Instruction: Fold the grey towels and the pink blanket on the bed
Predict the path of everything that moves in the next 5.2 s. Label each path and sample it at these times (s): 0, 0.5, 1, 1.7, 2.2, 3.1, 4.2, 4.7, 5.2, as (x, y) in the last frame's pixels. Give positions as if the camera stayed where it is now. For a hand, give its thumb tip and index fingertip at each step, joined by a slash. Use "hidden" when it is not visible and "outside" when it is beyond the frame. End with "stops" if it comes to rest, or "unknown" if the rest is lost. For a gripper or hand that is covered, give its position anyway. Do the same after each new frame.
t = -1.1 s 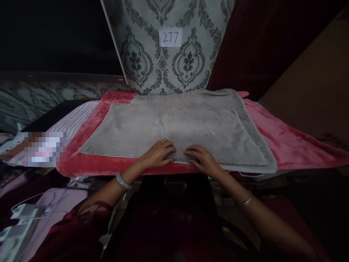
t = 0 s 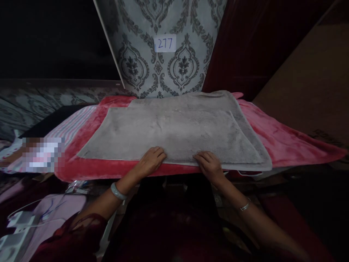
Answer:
small grey towel: (169, 135) (168, 135) (171, 138) (170, 135) (170, 135) (170, 135) (167, 133) (167, 134) (160, 129)
left hand: (162, 157)/(164, 159) (146, 157)/(151, 158) (135, 159)/(139, 161) (151, 147)/(149, 136) (100, 153)/(95, 146) (161, 160)/(162, 151) (136, 155)/(144, 147) (96, 151)/(102, 145) (77, 135)/(79, 134)
right hand: (199, 159)/(192, 158) (216, 161)/(207, 156) (230, 164)/(222, 158) (194, 149)/(193, 139) unknown

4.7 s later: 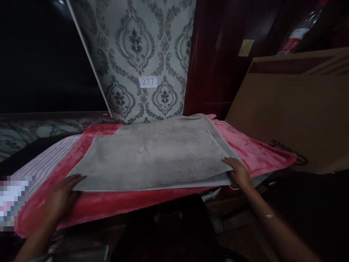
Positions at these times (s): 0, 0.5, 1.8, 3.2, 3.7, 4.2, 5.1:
small grey towel: (155, 159) (150, 156) (151, 138) (164, 158) (159, 158) stops
left hand: (78, 188)/(87, 179) (59, 172)/(61, 170) (60, 166)/(64, 167) (56, 222)/(74, 207) (110, 187)/(106, 173) (132, 164)/(130, 154) (121, 141)/(117, 139)
right hand: (232, 172)/(220, 160) (231, 156)/(223, 148) (237, 141)/(232, 135) unknown

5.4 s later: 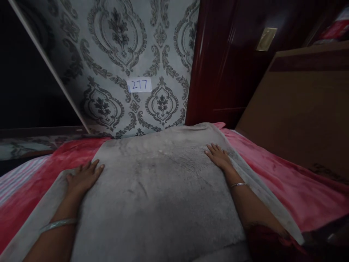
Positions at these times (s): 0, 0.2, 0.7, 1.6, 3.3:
left hand: (102, 166)/(97, 160) (107, 165)/(106, 160) (159, 165)/(160, 156) (158, 163)/(158, 155) (91, 185)/(87, 176)
right hand: (205, 151)/(207, 145) (204, 151)/(203, 146) (163, 160)/(166, 152) (184, 149)/(187, 142) unknown

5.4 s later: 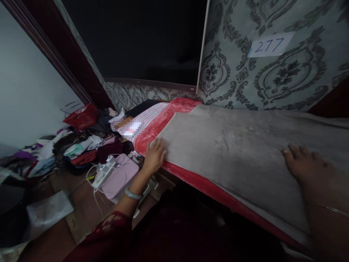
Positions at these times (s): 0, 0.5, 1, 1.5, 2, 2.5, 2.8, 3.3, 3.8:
left hand: (166, 153)/(168, 144) (152, 150)/(152, 151) (154, 142)/(151, 146) (152, 137)/(149, 135) (194, 115)/(191, 111) (190, 115)/(184, 112) (215, 132)/(218, 123) (220, 157)/(229, 147) (245, 167)/(257, 155)

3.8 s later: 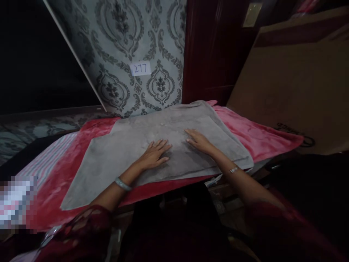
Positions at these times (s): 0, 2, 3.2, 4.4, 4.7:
left hand: (168, 159)/(171, 146) (141, 169)/(143, 159) (141, 182)/(156, 173) (171, 172)/(176, 160) (169, 167)/(174, 155)
right hand: (186, 140)/(183, 132) (208, 152)/(205, 145) (206, 162)/(194, 159) (185, 160)/(178, 151) (183, 164)/(177, 154)

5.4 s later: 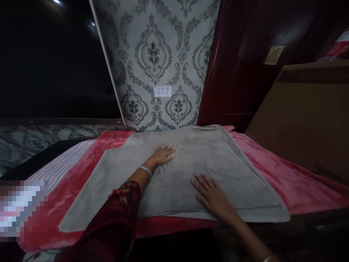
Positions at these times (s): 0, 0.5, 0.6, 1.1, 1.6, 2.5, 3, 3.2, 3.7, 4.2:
left hand: (173, 157)/(175, 151) (152, 177)/(156, 164) (151, 177)/(155, 165) (128, 185)/(131, 170) (96, 215)/(100, 195) (100, 229)/(108, 213) (93, 230)/(106, 218) (95, 224)/(102, 222) (119, 195)/(122, 183) (128, 160)/(127, 153)
right hand: (196, 195)/(190, 181) (192, 195)/(186, 183) (179, 198)/(172, 187) (163, 204)/(155, 192) (163, 205)/(155, 194) (141, 216)/(133, 210) (139, 216)/(133, 219) (132, 211)/(132, 213) (129, 219)/(121, 203) (128, 221)/(120, 205)

